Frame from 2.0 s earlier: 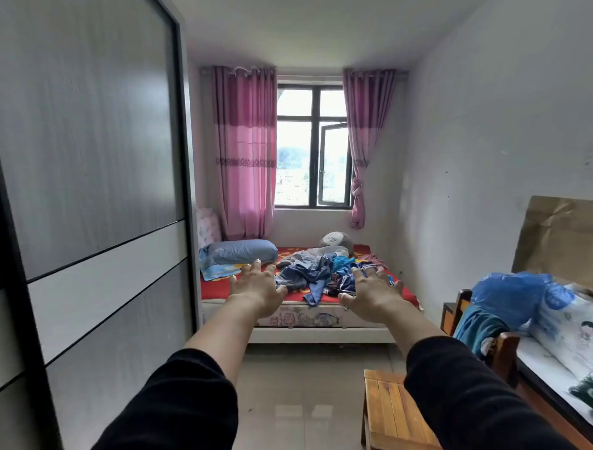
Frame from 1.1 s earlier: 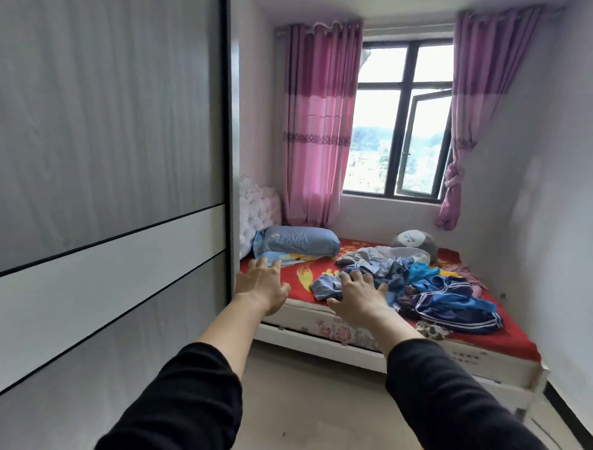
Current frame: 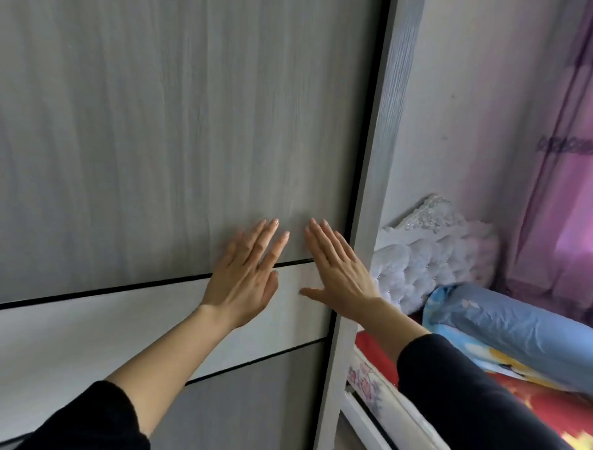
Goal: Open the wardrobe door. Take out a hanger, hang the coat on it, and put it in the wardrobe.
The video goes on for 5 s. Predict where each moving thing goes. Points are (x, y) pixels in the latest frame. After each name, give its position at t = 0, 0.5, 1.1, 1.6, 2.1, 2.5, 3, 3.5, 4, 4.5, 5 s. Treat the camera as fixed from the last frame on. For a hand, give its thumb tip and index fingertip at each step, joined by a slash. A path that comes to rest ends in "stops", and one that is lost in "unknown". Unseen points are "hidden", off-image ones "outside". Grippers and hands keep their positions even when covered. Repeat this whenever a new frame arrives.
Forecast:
grey sliding wardrobe door: (176, 223) (165, 236) (82, 239) outside outside hidden hidden hidden hidden hidden hidden
light green hanger: hidden hidden hidden (250, 173) (250, 173) (250, 173) (250, 173) (250, 173) (250, 173) (234, 172) (235, 168)
left hand: (275, 268)/(280, 230) (256, 265)/(253, 228) (184, 276)/(176, 234) outside outside outside outside outside (152, 161)/(149, 118) (157, 120)/(155, 80) (158, 122)/(155, 78)
right hand: (298, 292)/(309, 226) (290, 289)/(292, 222) (230, 298)/(224, 230) (83, 323)/(59, 247) outside outside outside outside (201, 178)/(204, 160) (236, 144)/(235, 139) (212, 124)/(219, 128)

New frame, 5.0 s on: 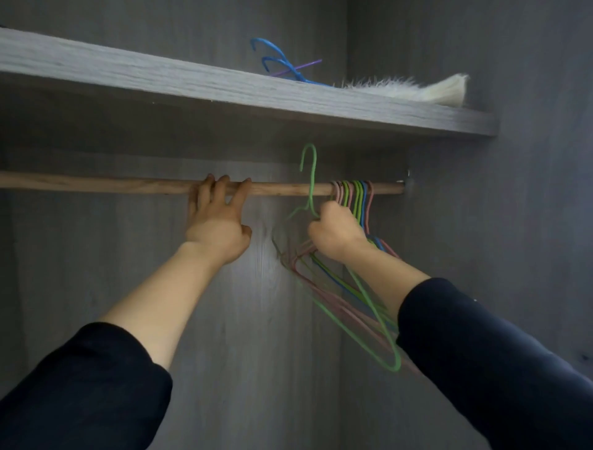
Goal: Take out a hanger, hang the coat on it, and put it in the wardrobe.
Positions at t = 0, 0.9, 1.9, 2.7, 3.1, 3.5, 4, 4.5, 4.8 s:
light green hanger: (329, 264) outside hidden hidden hidden hidden hidden hidden hidden
left hand: (245, 224)/(244, 174) outside unknown
right hand: (315, 221)/(319, 222) outside unknown

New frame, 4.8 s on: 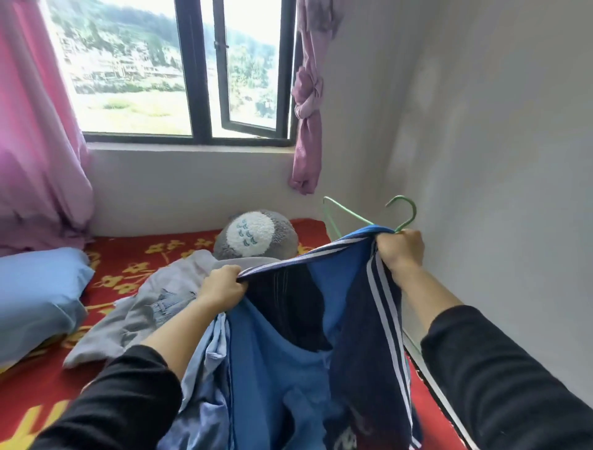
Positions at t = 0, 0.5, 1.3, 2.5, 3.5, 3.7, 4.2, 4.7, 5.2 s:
light green hanger: (385, 232) (367, 244) (361, 312) (307, 335) (299, 370) (297, 367) (296, 312) (300, 302) (300, 264)
blue jacket with white stripes: (320, 343) (283, 332) (276, 363) (256, 383) (260, 399) (262, 395) (281, 371) (283, 362) (287, 360)
left hand: (242, 284)/(240, 288) (255, 255)/(248, 258) (266, 252)/(249, 273) (269, 319)/(272, 320) (252, 313)/(257, 313) (243, 315)/(245, 316) (234, 292)/(243, 280) (236, 281)/(248, 260) (247, 282)/(247, 284)
right hand: (383, 242)/(381, 242) (351, 251)/(361, 257) (368, 292)/(377, 308) (292, 314)/(290, 324) (293, 329)/(290, 322) (324, 319)/(318, 317) (395, 311)/(386, 304) (420, 305)/(409, 298) (322, 355)/(327, 357)

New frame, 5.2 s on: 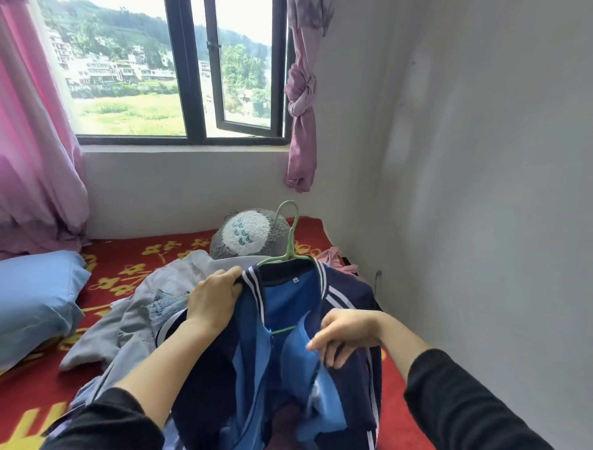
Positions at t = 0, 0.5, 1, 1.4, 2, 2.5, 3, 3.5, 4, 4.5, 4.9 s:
light green hanger: (290, 260) (262, 247) (179, 267) hidden hidden hidden hidden hidden hidden hidden hidden
blue jacket with white stripes: (278, 357) (267, 344) outside hidden hidden hidden hidden hidden hidden hidden hidden
left hand: (236, 280)/(236, 281) (198, 273)/(207, 272) (110, 346)/(47, 393) unknown
right hand: (311, 350)/(316, 352) (289, 245)/(304, 264) (241, 252)/(253, 277) unknown

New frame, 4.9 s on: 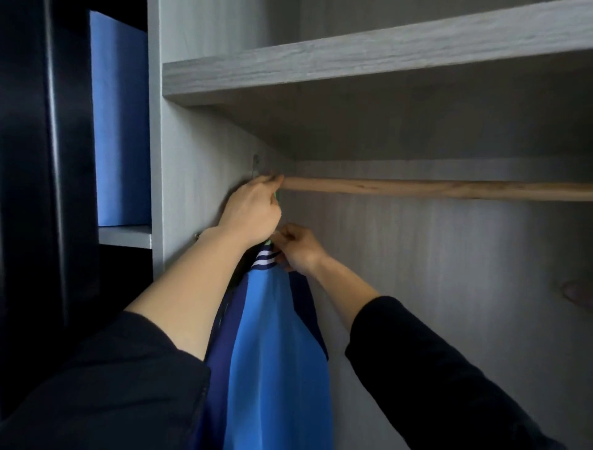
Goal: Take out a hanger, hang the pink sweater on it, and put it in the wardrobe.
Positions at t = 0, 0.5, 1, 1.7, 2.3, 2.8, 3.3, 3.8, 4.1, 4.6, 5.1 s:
light green hanger: (273, 223) (285, 232) hidden hidden hidden hidden hidden hidden hidden hidden hidden
blue jacket with white stripes: (269, 362) (436, 345) (436, 345) (436, 345) (436, 345) hidden hidden hidden hidden hidden hidden
left hand: (268, 193)/(279, 167) (408, 215)/(419, 175) (590, 234)/(581, 184) (570, 236)/(584, 181) outside outside unknown
right hand: (271, 231)/(274, 244) (444, 263)/(443, 266) outside outside outside unknown

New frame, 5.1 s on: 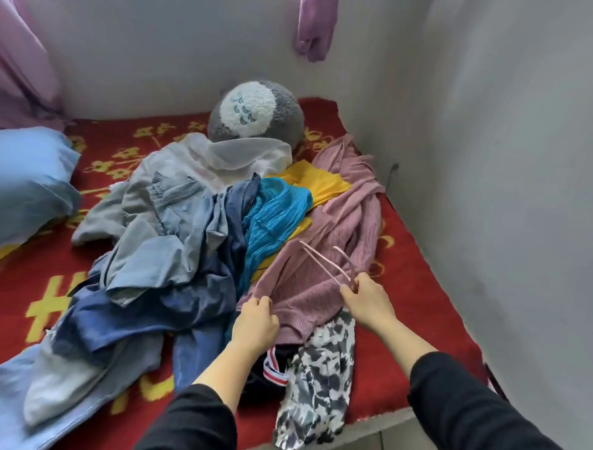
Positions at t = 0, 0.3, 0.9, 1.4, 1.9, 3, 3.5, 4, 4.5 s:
pale pink hanger: (338, 276) (362, 283) (380, 314) (374, 177) outside (383, 122) outside (175, 113) (121, 62)
pink knit sweater: (320, 260) (314, 266) (325, 248) (310, 180) (306, 92) (267, 231) (254, 260) (229, 275) (214, 292)
left hand: (270, 312)/(268, 305) (300, 328)/(299, 306) (312, 277)/(305, 284) (279, 16)/(291, 32) unknown
right hand: (342, 283)/(352, 293) (369, 296)/(365, 305) (378, 298)/(370, 314) (330, 149)/(346, 175) outside (408, 43)/(389, 92) outside (211, 97)/(224, 97) (145, 75)/(175, 83)

